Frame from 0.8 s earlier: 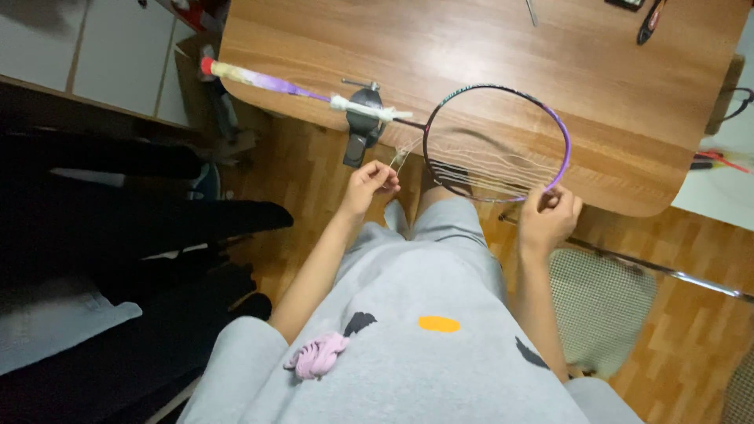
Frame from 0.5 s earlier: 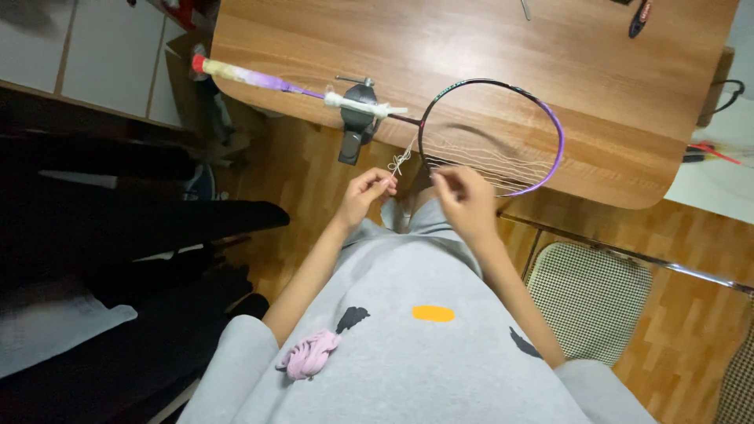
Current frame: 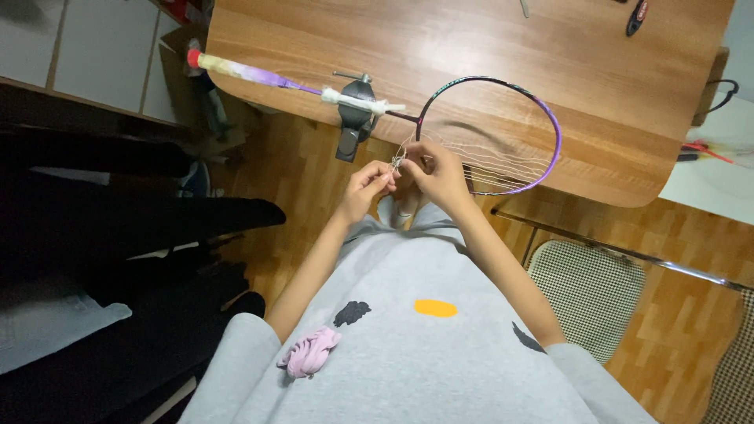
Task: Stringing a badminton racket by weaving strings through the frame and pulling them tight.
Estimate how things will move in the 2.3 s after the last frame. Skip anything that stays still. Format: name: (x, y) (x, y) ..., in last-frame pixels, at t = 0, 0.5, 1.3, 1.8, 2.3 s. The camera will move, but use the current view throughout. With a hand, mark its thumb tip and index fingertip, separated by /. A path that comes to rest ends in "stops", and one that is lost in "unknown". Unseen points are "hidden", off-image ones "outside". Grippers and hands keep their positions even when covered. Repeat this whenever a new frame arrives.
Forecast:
left hand: (387, 174)/(395, 175) (389, 167)/(385, 153) (390, 160)/(396, 159) (395, 164)/(397, 164) (397, 167)/(400, 167)
right hand: (405, 162)/(407, 146) (404, 163)/(406, 154) (411, 159)/(411, 157) (410, 167)/(412, 161) (405, 169)/(411, 164)

